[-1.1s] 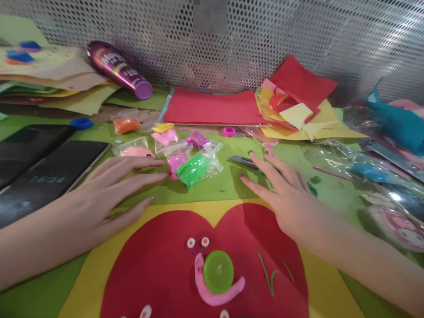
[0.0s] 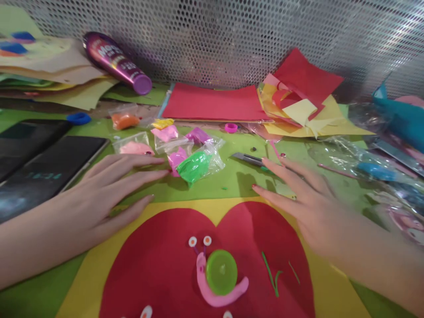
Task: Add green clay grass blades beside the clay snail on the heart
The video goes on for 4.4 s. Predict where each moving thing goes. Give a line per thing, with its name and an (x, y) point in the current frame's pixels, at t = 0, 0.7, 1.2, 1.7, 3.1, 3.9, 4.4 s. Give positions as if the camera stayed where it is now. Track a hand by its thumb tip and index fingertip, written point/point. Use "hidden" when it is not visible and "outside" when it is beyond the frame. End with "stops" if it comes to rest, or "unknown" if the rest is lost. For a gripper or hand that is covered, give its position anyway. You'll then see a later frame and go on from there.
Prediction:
thin green clay strip: hidden hidden hidden hidden (299, 288) (296, 282) (291, 276)
left hand: (147, 192)/(171, 175) (151, 192)/(172, 175) (150, 197)/(171, 172) (141, 189)/(167, 168) (268, 301)/(279, 303) (307, 299)/(269, 294) (296, 288)/(272, 285)
right hand: (305, 207)/(255, 186) (289, 203)/(252, 188) (282, 204)/(249, 189) (276, 192)/(257, 182) (335, 299)/(297, 286) (336, 302)/(291, 277) (326, 288)/(288, 267)

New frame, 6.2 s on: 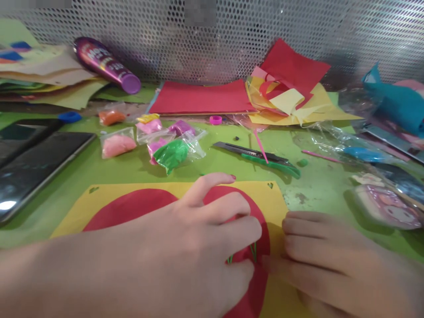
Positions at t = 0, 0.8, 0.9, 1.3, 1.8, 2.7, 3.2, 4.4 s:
right hand: (292, 274)/(265, 270) (298, 277)/(266, 269) (298, 271)/(266, 266) (316, 281)/(279, 274) (234, 189)/(213, 178) (210, 181)/(200, 171) (217, 180)/(201, 171) (212, 188)/(199, 173)

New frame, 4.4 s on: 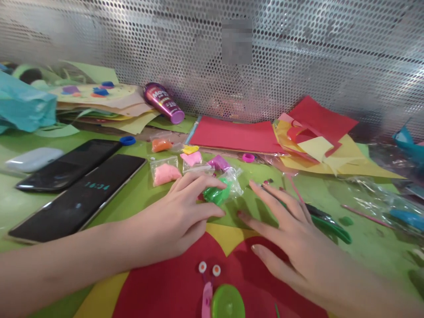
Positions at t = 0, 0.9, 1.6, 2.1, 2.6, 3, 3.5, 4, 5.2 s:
left hand: (204, 208)/(223, 215) (206, 210)/(222, 220) (209, 216)/(220, 217) stops
right hand: (258, 243)/(241, 220) outside outside/(311, 281) outside outside outside outside outside outside

